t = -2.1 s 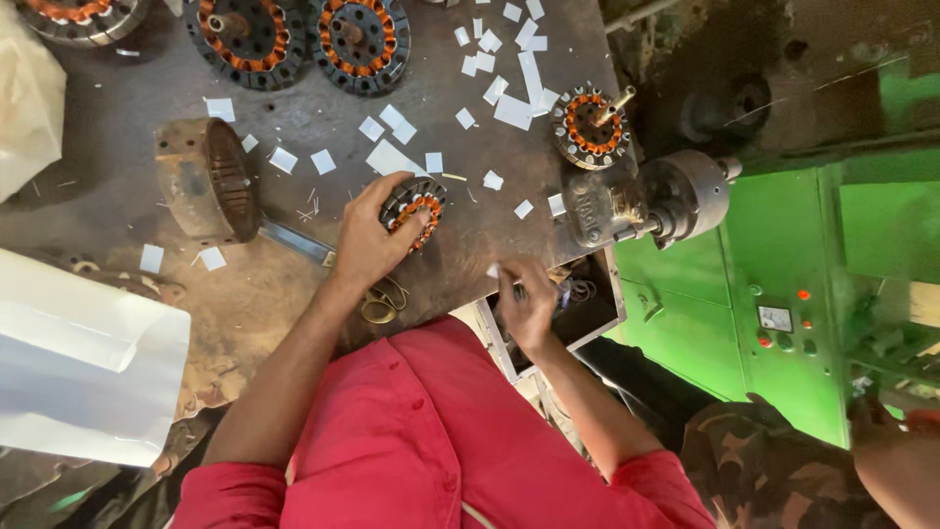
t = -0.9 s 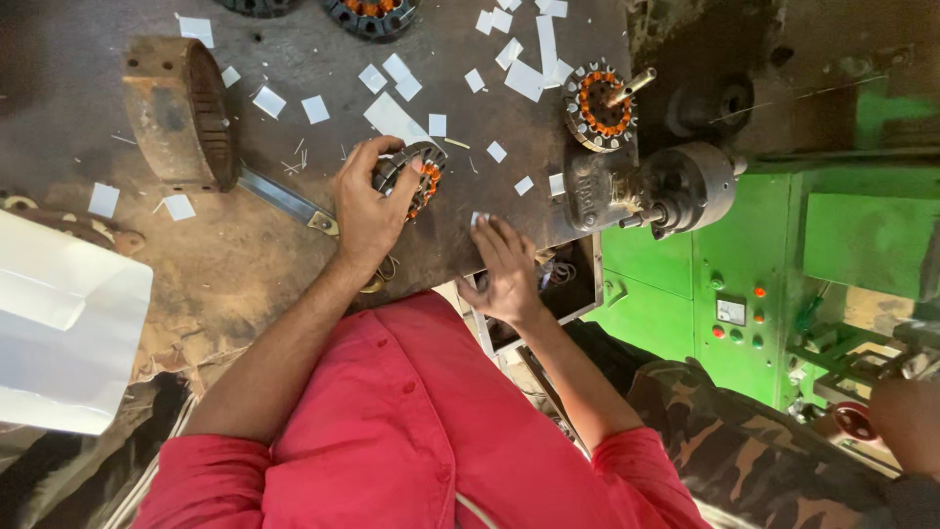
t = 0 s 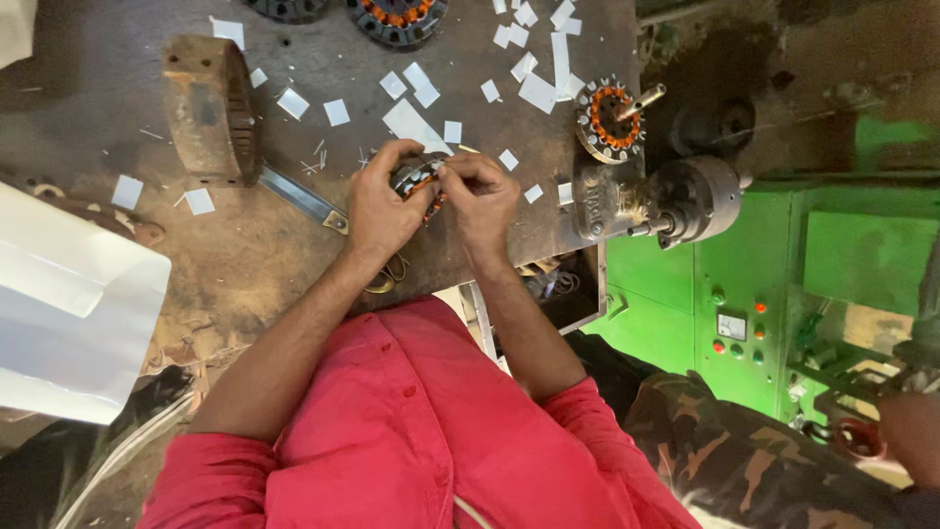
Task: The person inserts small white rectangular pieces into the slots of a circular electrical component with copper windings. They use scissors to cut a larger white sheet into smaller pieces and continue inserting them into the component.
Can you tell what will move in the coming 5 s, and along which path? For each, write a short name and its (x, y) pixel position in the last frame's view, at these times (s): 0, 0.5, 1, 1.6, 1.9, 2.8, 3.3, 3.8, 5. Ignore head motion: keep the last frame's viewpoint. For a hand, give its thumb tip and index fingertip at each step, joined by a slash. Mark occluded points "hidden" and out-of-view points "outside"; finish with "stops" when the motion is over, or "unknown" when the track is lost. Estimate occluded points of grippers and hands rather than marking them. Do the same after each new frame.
round stator with copper windings: (420, 182) (430, 173) (440, 176) (441, 169) (460, 167) (449, 175) (436, 168) (399, 145) (390, 163)
small white insulation piece: (508, 160) (499, 166) (490, 243) hidden hidden hidden hidden hidden hidden
small white insulation piece: (533, 194) (533, 194) (533, 194) (533, 194) (533, 194) (471, 194) (435, 172) hidden hidden
left hand: (433, 175)/(419, 145) (430, 161)/(416, 152) (431, 160)/(419, 151) (423, 173)/(415, 150) (431, 172)/(417, 160) (430, 172)/(417, 163) (434, 182)/(422, 150) (419, 182)/(418, 152) (422, 180)/(409, 163)
right hand: (440, 169)/(442, 165) (482, 217)/(502, 176) (493, 252)/(486, 240) (423, 176)/(427, 169) (486, 173)/(485, 166) (474, 209)/(479, 197) (443, 177)/(442, 175) (423, 171)/(433, 168) (452, 170)/(444, 167)

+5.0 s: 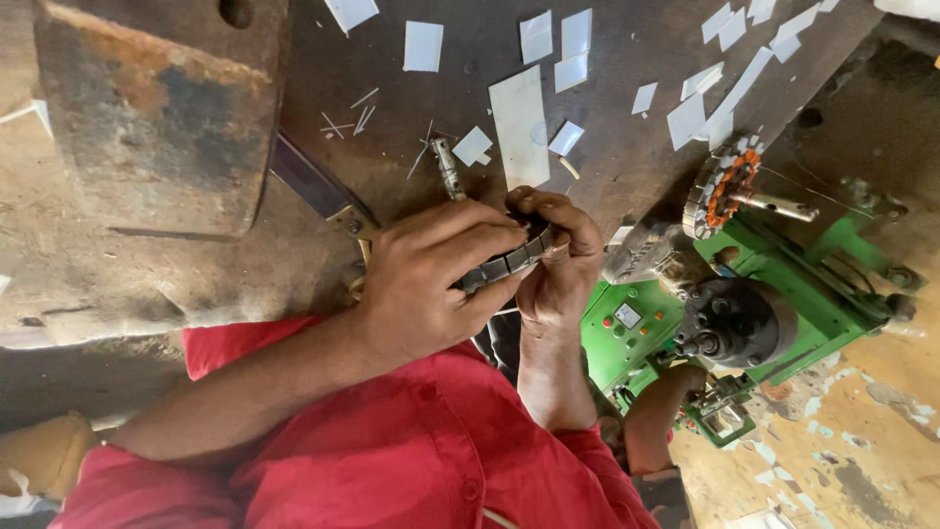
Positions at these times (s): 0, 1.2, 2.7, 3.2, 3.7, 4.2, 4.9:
round stator with copper windings: (507, 256) (606, 402) outside stops
brass-handled scissors: (347, 217) (347, 217) (347, 217) (443, 334) (487, 474) (504, 461) (499, 470)
white rectangular insulation sheet: (520, 128) (520, 128) (309, 263) (362, 275) (502, 302) (561, 341) (576, 344)
left hand: (521, 270)/(519, 234) (533, 287)/(549, 254) (309, 384)/(308, 364) (348, 422)/(341, 399) (471, 455)/(468, 445) (507, 480)/(509, 472) (502, 477)/(506, 479)
right hand: (555, 246)/(542, 214) (575, 303)/(580, 309) (416, 378)/(422, 377) (432, 347)/(438, 345) (488, 512)/(450, 444) (501, 489)/(469, 418) (496, 490)/(468, 421)

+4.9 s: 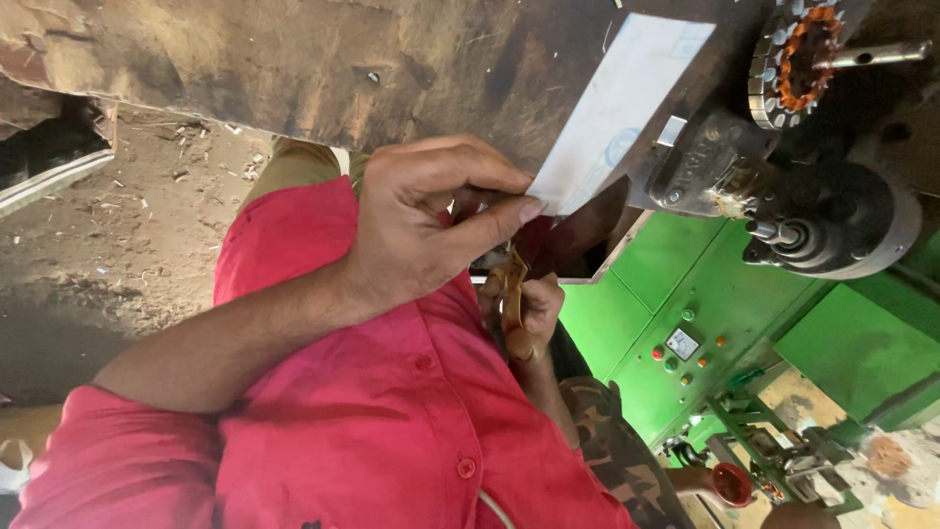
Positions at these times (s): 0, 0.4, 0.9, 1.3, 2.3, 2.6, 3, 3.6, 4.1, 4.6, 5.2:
brass-handled scissors: (521, 262) (515, 245) (502, 227) (499, 222) (499, 190) (490, 168) (494, 140) (506, 122) (534, 128) (515, 186) (370, 259)
white rectangular insulation sheet: (620, 113) (605, 106) (584, 83) (572, 71) (540, 32) outside outside (536, 11) outside outside (375, 126)
left hand: (523, 207)/(527, 185) (515, 197)/(515, 177) (504, 178)/(504, 162) (502, 165)/(503, 146) (501, 101)/(510, 71) (518, 26)/outside (513, 12)/outside (514, 41)/(505, 24) (486, 64)/(479, 28) (389, 175)/(430, 152) (311, 190)/(333, 135)
right hand: (521, 344)/(489, 297) (505, 325)/(480, 278) (462, 286)/(477, 276) (460, 265)/(472, 271) (462, 248)/(465, 255) (448, 220)/(451, 230) (459, 198)/(452, 203) (453, 182)/(460, 191) (486, 180)/(489, 204) (492, 228)/(493, 245) (407, 269)/(418, 296)

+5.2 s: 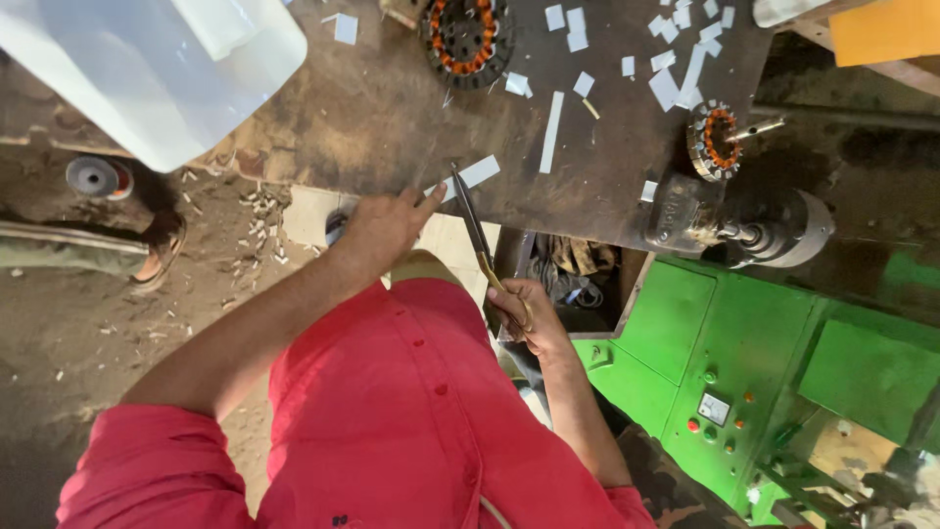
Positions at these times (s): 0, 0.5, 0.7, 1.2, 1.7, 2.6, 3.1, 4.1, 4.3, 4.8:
brass-handled scissors: (482, 253) (478, 248) (485, 244) (492, 245) (496, 243) (482, 255) (497, 237) (488, 249) stops
white rectangular insulation sheet: (464, 178) (442, 182) (448, 182) (455, 177) (458, 177) (458, 170) (454, 161) (443, 179) (444, 179) (455, 173)
small white insulation piece: hidden (396, 224) (422, 213) (429, 200) (431, 198) (427, 194) (415, 148) (415, 148) (415, 148) hidden
left hand: (412, 231)/(434, 187) (403, 231)/(400, 220) (417, 216)/(413, 203) (429, 202)/(420, 195) (431, 200)/(422, 193) (425, 196)/(419, 190) (418, 184)/(421, 171) (421, 200)/(410, 192) (420, 199)/(411, 192) (428, 196)/(421, 191)
right hand: (488, 286)/(497, 309) (490, 288)/(494, 303) (495, 281)/(501, 294) (506, 278)/(514, 290) (518, 274)/(519, 291) (496, 294)/(506, 298) (507, 278)/(513, 288) (505, 281)/(515, 293) (512, 280)/(522, 296) (518, 287)/(516, 298)

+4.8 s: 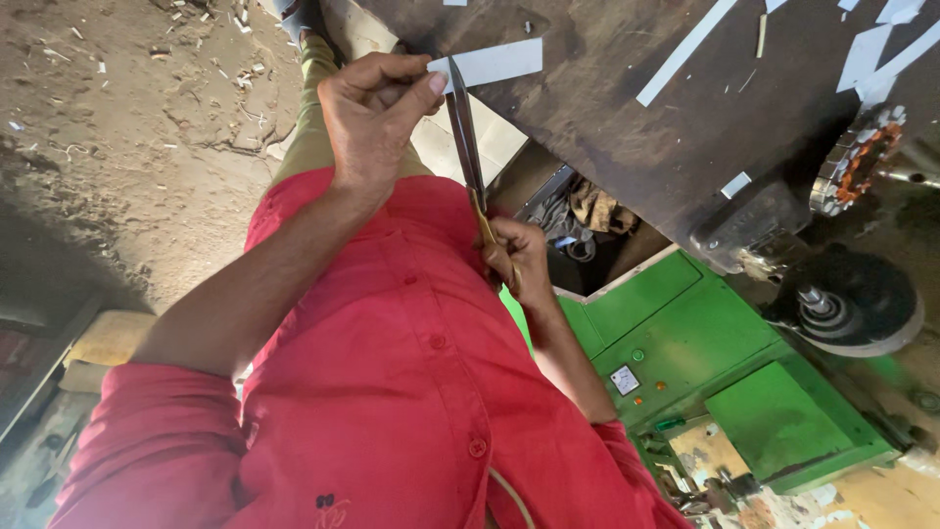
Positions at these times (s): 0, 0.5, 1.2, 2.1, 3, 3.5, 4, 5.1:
brass-handled scissors: (476, 191) (477, 191) (484, 186) (486, 213) (482, 186) (485, 185) (481, 186) (475, 181)
white rectangular insulation sheet: (486, 65) (507, 41) (466, 68) (466, 67) (482, 60) (462, 64) (464, 66) (468, 55)
small white insulation piece: hidden (447, 78) (466, 3) hidden hidden hidden hidden hidden
left hand: (434, 78)/(427, 64) (443, 78)/(438, 65) (408, 95)/(418, 87) (429, 78)/(423, 60) (430, 55)/(433, 29) (422, 94)/(426, 77) (440, 80)/(432, 60) (441, 61)/(437, 45)
right hand: (489, 251)/(482, 254) (468, 246)/(478, 255) (485, 239)/(491, 256) (504, 263)/(490, 264) (473, 239)/(481, 251) (485, 239)/(489, 255) (483, 237)/(488, 254) (466, 237)/(475, 246)

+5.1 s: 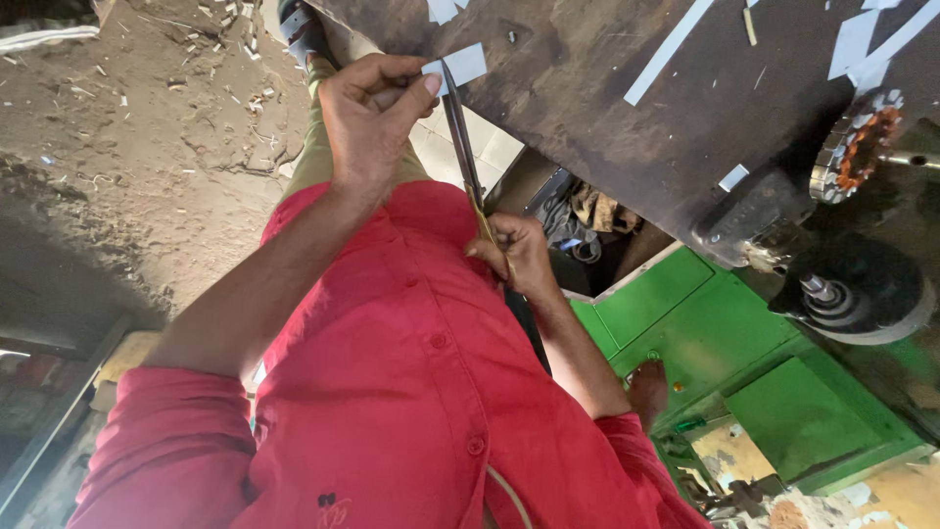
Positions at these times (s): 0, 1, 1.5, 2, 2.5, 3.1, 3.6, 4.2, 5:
brass-handled scissors: (473, 188) (469, 180) (482, 142) hidden hidden (467, 192) (473, 186) (473, 178) (548, 139)
white rectangular insulation sheet: (454, 69) (440, 66) outside outside outside (462, 33) (467, 46) (462, 44) outside
left hand: (429, 77)/(424, 63) (423, 87)/(420, 64) outside unknown
right hand: (467, 243)/(477, 251) (468, 231)/(471, 247) (483, 193)/(494, 218) unknown

